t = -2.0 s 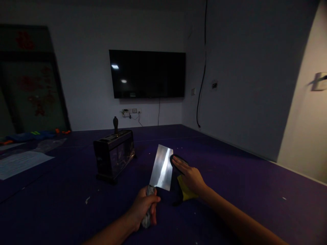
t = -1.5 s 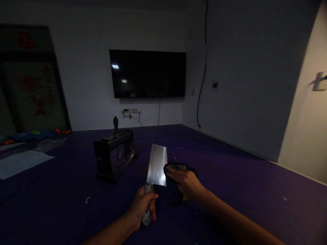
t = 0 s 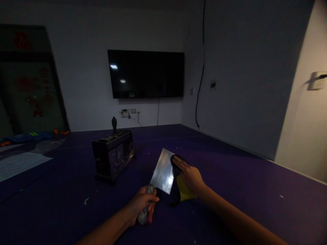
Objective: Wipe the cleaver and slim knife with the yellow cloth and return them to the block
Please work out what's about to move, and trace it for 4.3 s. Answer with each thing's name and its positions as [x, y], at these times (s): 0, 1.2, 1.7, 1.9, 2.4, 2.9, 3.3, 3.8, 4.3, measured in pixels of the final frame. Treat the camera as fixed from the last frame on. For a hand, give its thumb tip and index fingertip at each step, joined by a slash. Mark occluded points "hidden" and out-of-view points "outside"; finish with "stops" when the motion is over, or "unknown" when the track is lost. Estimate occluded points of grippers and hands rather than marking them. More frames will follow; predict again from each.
steel cleaver with grey patterned handle: [160, 178] [165, 185] [159, 178] [157, 177] [164, 165] [165, 185] [165, 186] [160, 179] [156, 175]
yellow and grey cloth: [182, 186] [185, 186] [180, 184] [178, 180] [176, 178] [184, 185] [185, 185] [178, 181] [178, 178]
left hand: [158, 198]/[155, 197] [162, 205]/[159, 201] [158, 198]/[156, 196] [157, 196]/[155, 194] [159, 201]/[158, 197] [163, 207]/[160, 203] [163, 207]/[160, 202] [160, 198]/[157, 197] [159, 196]/[156, 195]
right hand: [184, 174]/[172, 161] [185, 171]/[174, 157] [182, 179]/[168, 167] [178, 189]/[160, 179] [175, 191]/[157, 180] [184, 172]/[170, 158] [185, 170]/[172, 156] [180, 180]/[164, 168] [176, 190]/[157, 180]

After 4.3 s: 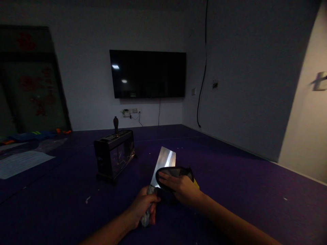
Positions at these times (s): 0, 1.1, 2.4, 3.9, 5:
steel cleaver with grey patterned handle: [157, 175] [165, 185] [155, 174] [166, 186] [107, 111]
yellow and grey cloth: [179, 178] [185, 185] [181, 179] [184, 187] [181, 183]
left hand: [160, 197]/[157, 195] [164, 205]/[161, 201] [156, 192]/[153, 191] [165, 206]/[161, 202] [96, 106]/[90, 99]
right hand: [177, 191]/[158, 181] [184, 171]/[174, 156] [182, 187]/[164, 176] [185, 172]/[172, 157] [179, 183]/[166, 176]

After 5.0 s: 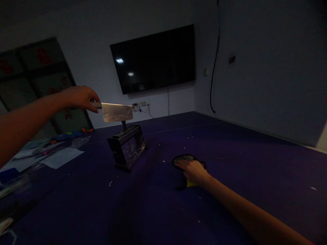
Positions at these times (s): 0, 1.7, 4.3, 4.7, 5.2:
steel cleaver with grey patterned handle: [112, 112] [129, 123] [175, 117] [194, 102] [223, 109]
black knife block: [128, 147] [128, 147] [162, 138] [177, 125] [216, 131]
left hand: [102, 109]/[97, 103] [131, 116]/[131, 120] unknown

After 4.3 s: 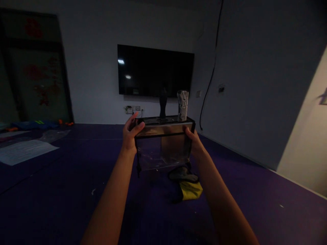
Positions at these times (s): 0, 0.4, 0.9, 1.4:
steel cleaver with grey patterned handle: [180, 126] [198, 115] [218, 127] [214, 130]
black knife block: [164, 145] [180, 134] [211, 145] [206, 148]
right hand: [186, 128]/[182, 117] [199, 126]/[208, 115] [212, 139]/[236, 139] [210, 142]/[230, 141]

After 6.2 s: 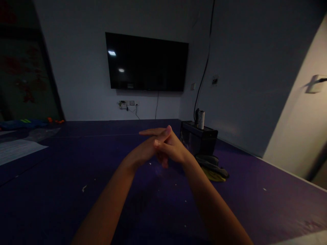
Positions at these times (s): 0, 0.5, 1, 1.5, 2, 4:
left hand: [170, 131]/[171, 157] [174, 131]/[170, 164] [175, 132]/[175, 163] [174, 135]/[172, 168] [179, 135]/[174, 167] unknown

